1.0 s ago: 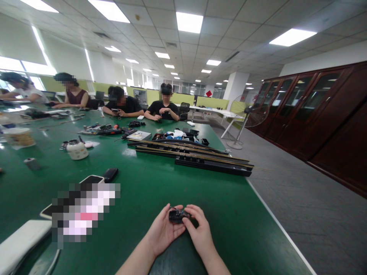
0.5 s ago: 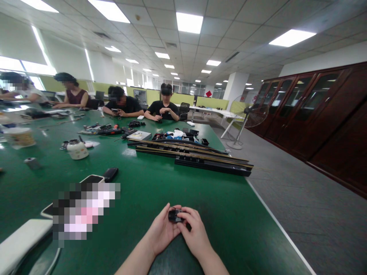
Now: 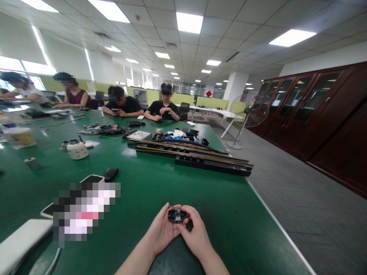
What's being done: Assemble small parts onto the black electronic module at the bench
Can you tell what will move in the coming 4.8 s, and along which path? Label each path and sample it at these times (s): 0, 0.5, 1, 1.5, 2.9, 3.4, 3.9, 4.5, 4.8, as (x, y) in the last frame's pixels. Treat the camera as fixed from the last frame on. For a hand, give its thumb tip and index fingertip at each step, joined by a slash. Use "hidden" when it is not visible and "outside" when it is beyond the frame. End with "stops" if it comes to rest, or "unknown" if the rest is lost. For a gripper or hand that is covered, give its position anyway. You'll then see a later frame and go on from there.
small gray clip part: (178, 219) (176, 219) (175, 218) (176, 218) (180, 219) (180, 219) (183, 216) (187, 212) (188, 210)
right hand: (182, 226)/(180, 210) (182, 225)/(181, 209) (181, 224)/(181, 210) (182, 224)/(181, 209) (183, 225)/(181, 212) (182, 224)/(179, 217) (184, 221)/(182, 214) (187, 215)/(188, 210) (189, 213)/(190, 208)

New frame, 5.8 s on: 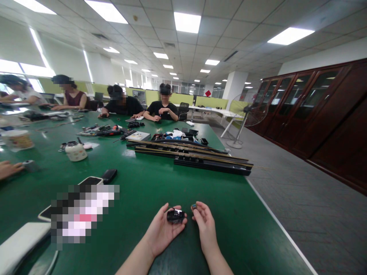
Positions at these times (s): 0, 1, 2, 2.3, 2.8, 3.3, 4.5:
black electronic module: (175, 216) (176, 215) (175, 217) (175, 218) (176, 217) (176, 216) (178, 205)
small gray clip part: (194, 206) (194, 206) (178, 219) (178, 220) (178, 220) (176, 220) (178, 208)
left hand: (171, 205)/(181, 208) (171, 205)/(180, 208) (171, 206)/(178, 208) (171, 206)/(178, 208) (171, 206)/(179, 208) (171, 205)/(180, 208) (174, 191)/(183, 195)
right hand: (195, 209)/(196, 204) (194, 209)/(196, 204) (181, 224)/(176, 217) (181, 224)/(175, 216) (181, 225)/(176, 216) (182, 225)/(181, 210) (184, 213)/(180, 200)

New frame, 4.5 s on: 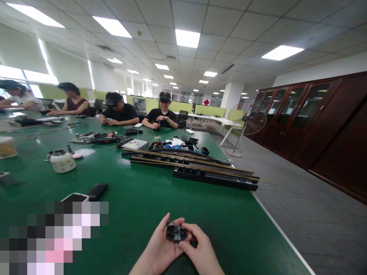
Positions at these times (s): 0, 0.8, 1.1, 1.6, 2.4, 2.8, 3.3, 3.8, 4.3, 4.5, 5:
small gray clip part: (177, 238) (179, 234) (178, 233) (179, 234) (179, 233) (183, 228) (193, 218) (197, 216) (198, 216) (197, 216) (191, 218)
right hand: (184, 243)/(180, 225) (182, 241)/(179, 228) (182, 239)/(177, 231) (182, 238)/(176, 230) (182, 238)/(177, 230) (185, 233)/(182, 226) (194, 222)/(194, 214) (201, 217)/(199, 211) (202, 215)/(200, 211) (201, 216)/(200, 211) (190, 223)/(191, 215)

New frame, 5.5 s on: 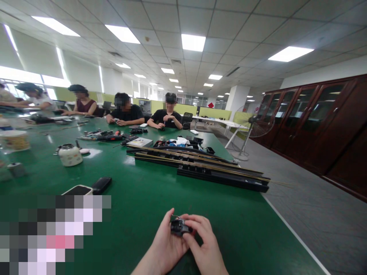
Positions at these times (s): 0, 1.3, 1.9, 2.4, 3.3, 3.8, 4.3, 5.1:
right hand: (187, 234)/(182, 226) (199, 218)/(193, 214) (199, 218)/(191, 219) (199, 218)/(190, 219) (198, 218)/(191, 219) (193, 226)/(189, 221) (187, 237)/(184, 227) (188, 235)/(186, 227)

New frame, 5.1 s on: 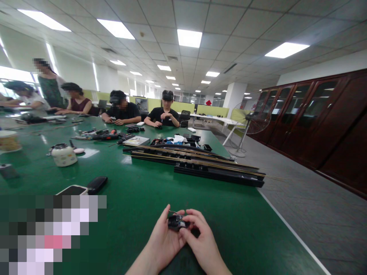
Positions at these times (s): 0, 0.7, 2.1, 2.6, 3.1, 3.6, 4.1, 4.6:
small gray clip part: (182, 225) (188, 216) (197, 210) (197, 210) (195, 211) (188, 217) (180, 227) (179, 227)
right hand: (184, 231)/(182, 223) (188, 221)/(190, 216) (198, 213)/(199, 207) (198, 213)/(199, 207) (195, 215)/(198, 209) (189, 221)/(188, 213) (182, 234)/(177, 225) (184, 235)/(182, 217)

